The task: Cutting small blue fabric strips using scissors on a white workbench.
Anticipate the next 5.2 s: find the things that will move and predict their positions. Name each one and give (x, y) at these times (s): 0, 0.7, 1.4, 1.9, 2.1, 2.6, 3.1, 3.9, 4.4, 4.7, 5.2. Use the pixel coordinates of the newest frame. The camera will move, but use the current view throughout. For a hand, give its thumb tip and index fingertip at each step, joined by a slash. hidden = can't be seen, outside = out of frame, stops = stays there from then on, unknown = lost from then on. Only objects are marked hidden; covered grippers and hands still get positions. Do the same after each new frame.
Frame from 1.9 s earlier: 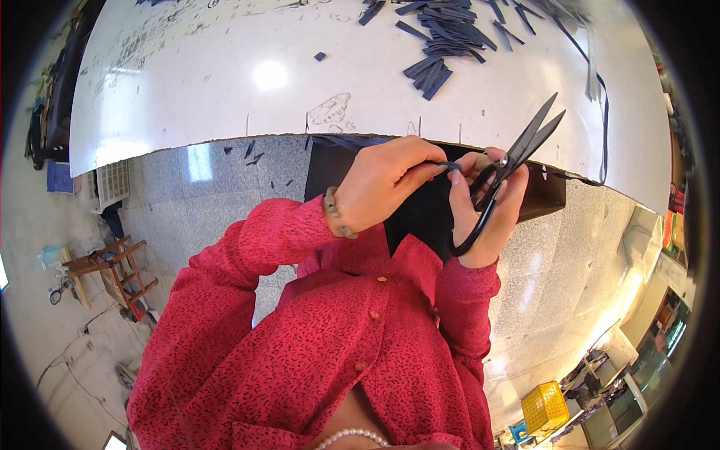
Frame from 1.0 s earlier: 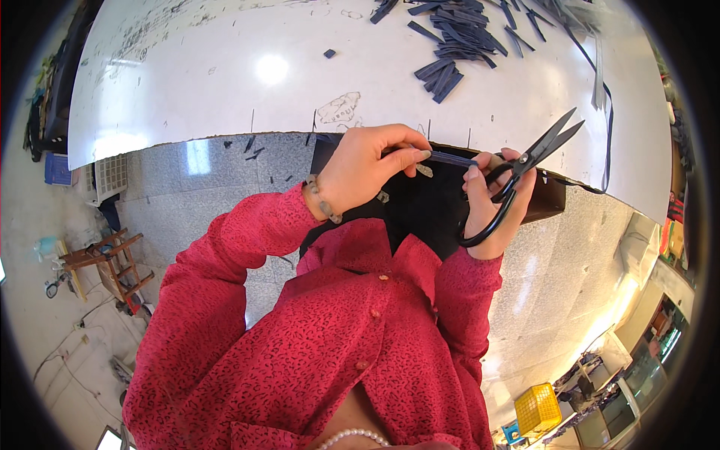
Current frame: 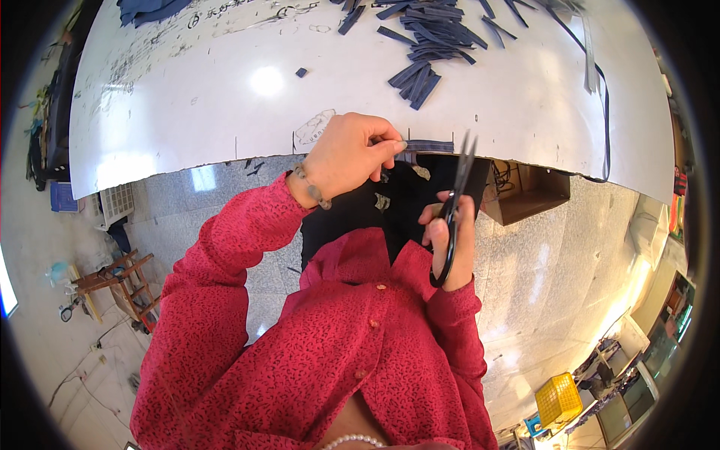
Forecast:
black-handled scissors: (454, 202) (420, 212) (428, 191) (470, 178) (495, 171) (500, 158) (483, 183) (421, 216) (419, 197) (427, 193) (471, 181)
bundle of long blue fabric strips: (421, 146) (422, 147) (409, 151) (421, 188) (418, 178) (426, 159) (421, 148) (421, 148) (418, 147) (407, 152) (423, 193)
left hand: (399, 146)/(397, 151) (399, 145)/(397, 154) (399, 152)/(401, 156) (409, 192)/(411, 193) (390, 179)/(395, 178) (399, 160)/(397, 156) (401, 149)/(394, 157) (400, 147)/(393, 157) (402, 146)/(395, 156) (399, 154)/(394, 163) (409, 195)/(405, 198)
right hand: (429, 217)/(442, 197) (409, 224)/(408, 213) (408, 205)/(420, 201) (424, 196)/(452, 169) (445, 185)/(472, 163) (456, 167)/(483, 150) (444, 190)/(468, 176) (403, 238)/(407, 221) (401, 207)/(407, 207) (405, 209)/(418, 202) (424, 200)/(452, 175)

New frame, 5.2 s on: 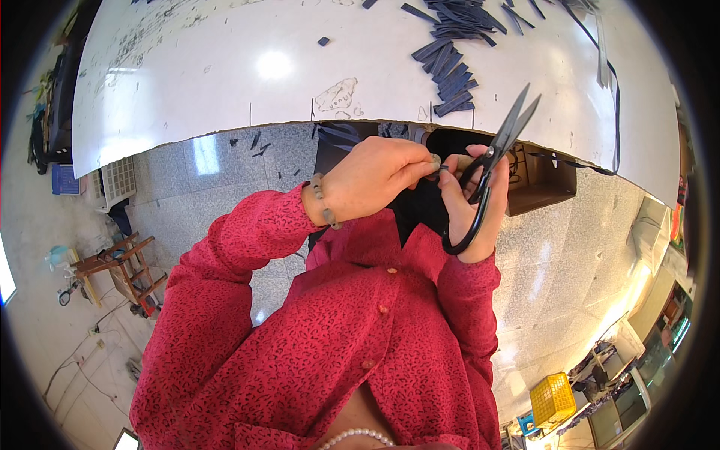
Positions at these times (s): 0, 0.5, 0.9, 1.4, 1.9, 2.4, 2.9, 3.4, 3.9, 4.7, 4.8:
black-handled scissors: (491, 159) (521, 146) (518, 142) (439, 204) (435, 185) (439, 177) (469, 166) (551, 160) (502, 196) (503, 208) (504, 207)
bundle of long blue fabric strips: (442, 168) (443, 147) (443, 128) (441, 125) (440, 126) (434, 122) (404, 102) (434, 73) (454, 205) stops
left hand: (429, 168)/(423, 173) (419, 146)/(415, 145) (419, 124)/(410, 132) (420, 123)/(409, 133) (419, 123)/(410, 132) (417, 121)/(409, 132) (399, 106)/(394, 123) (452, 12)/(458, 31) (446, 207)/(439, 211) (437, 204)/(440, 204) (435, 200)/(438, 202)
right hand: (443, 175)/(471, 151) (477, 153)/(502, 136) (479, 143)/(504, 132) (422, 231)/(427, 210) (420, 203)/(424, 190) (423, 183)/(427, 190) (461, 195)/(456, 164) (539, 171)/(529, 147) (452, 215)/(482, 186) (456, 220)/(484, 196) (455, 220)/(484, 196)

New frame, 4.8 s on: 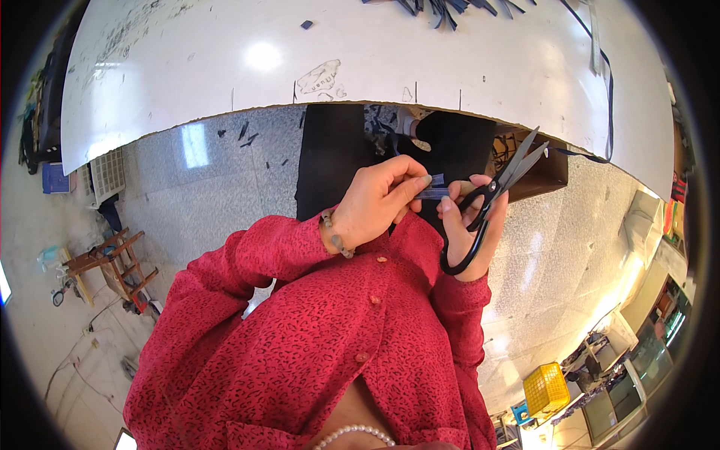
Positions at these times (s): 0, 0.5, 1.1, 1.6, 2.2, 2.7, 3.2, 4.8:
black-handled scissors: (494, 190) (487, 194) (500, 189) (505, 203) (505, 215) (509, 218) (502, 208) (442, 154)
bundle of long blue fabric strips: (435, 187) (434, 195) (440, 184) (451, 202) (454, 214) (454, 216) (435, 208) (426, 101)
left hand: (422, 183)/(425, 185) (425, 191)/(433, 195) (421, 192)/(429, 180) (437, 210)/(440, 198) (439, 218)/(449, 208) (435, 217)/(437, 212) (415, 207)/(418, 206) (405, 99)/(398, 105)
right hand: (443, 204)/(473, 178) (442, 202)/(474, 177) (446, 198)/(481, 173) (454, 211)/(486, 189) (458, 218)/(489, 203) (461, 219)/(494, 203) (454, 214)/(484, 193) (427, 155)/(425, 157)

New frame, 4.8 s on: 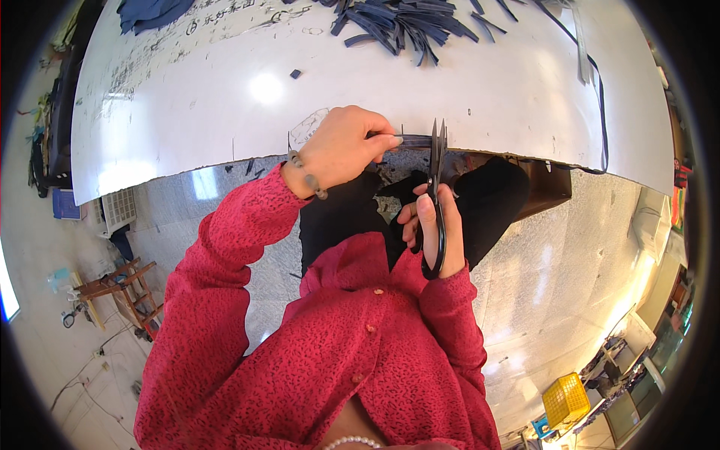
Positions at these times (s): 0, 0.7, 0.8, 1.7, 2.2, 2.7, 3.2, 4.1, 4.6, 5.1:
black-handled scissors: (434, 191) (440, 199) (437, 202) (415, 190) (462, 173) (489, 158) (499, 164) (410, 215) (410, 216) (408, 206)
bundle of long blue fabric strips: (415, 141) (413, 141) (412, 141) (415, 142) (402, 171) (410, 175) (415, 139) stops
left hand: (394, 141)/(389, 147) (388, 138)/(384, 145) (390, 138)/(385, 144) (394, 141)/(389, 144) (392, 168)/(392, 178) (386, 179)/(384, 185) (393, 141)/(386, 149) stops
right hand: (419, 194)/(419, 195) (425, 214)/(423, 203) (423, 222)/(421, 209) (401, 195)/(402, 201) (412, 193)/(435, 172) (442, 175)/(466, 153) (457, 170)/(477, 159) (397, 231)/(395, 219) (394, 233)/(396, 221) (394, 220)/(395, 213)

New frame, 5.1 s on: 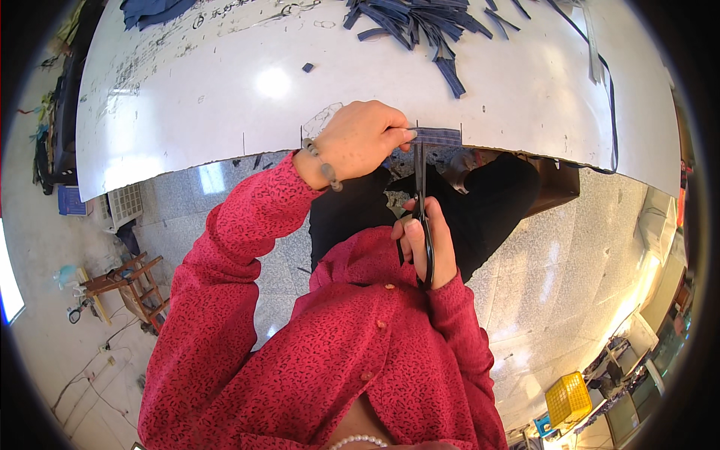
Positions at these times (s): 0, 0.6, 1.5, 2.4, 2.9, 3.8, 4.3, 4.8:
black-handled scissors: (421, 202) (423, 198) (428, 192) (433, 181) (455, 185) (506, 171) (512, 194) (511, 192)
bundle of long blue fabric strips: (432, 136) (434, 137) (433, 133) (428, 128) (401, 129) (454, 181) (451, 200) (460, 187)
left hand: (408, 135)/(398, 147) (409, 135)/(400, 145) (410, 134)/(401, 145) (405, 131)/(396, 142) (404, 132)/(394, 147) (447, 181)/(443, 182) (450, 187)/(453, 203) (447, 199)/(456, 188)
right hand: (408, 216)/(408, 209) (410, 208)/(409, 204) (413, 200)/(413, 209) (419, 194)/(422, 199) (450, 207)/(439, 195) (454, 189)/(483, 163) (461, 202)/(494, 179) (467, 194)/(503, 174)

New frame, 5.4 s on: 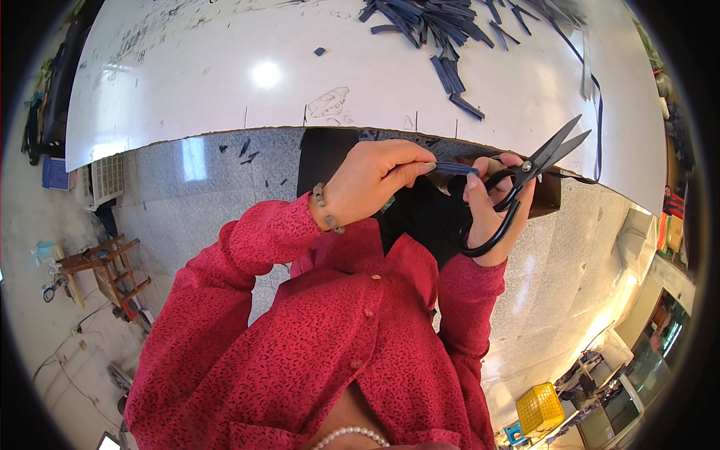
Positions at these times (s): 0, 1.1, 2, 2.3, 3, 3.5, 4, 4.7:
black-handled scissors: (525, 172) (497, 159) (437, 179) (438, 180) (420, 184) (423, 174) (471, 154) (499, 149)
bundle of long blue fabric strips: (450, 169) (429, 129) (425, 130) (425, 131) (427, 133) (424, 129) (419, 162) (428, 142)
left hand: (421, 171)/(429, 160) (405, 127)/(399, 127) (402, 127)/(396, 130) (400, 125)/(395, 128) (404, 126)/(398, 133) (404, 125)/(397, 132) (408, 161)/(407, 166) (404, 143)/(406, 136)
right hand: (469, 178)/(501, 159) (459, 154)/(485, 146) (421, 181)/(422, 182) (419, 188)/(421, 185) (407, 191)/(404, 190) (403, 177)/(407, 187) (420, 171)/(446, 152) (457, 152)/(482, 140)

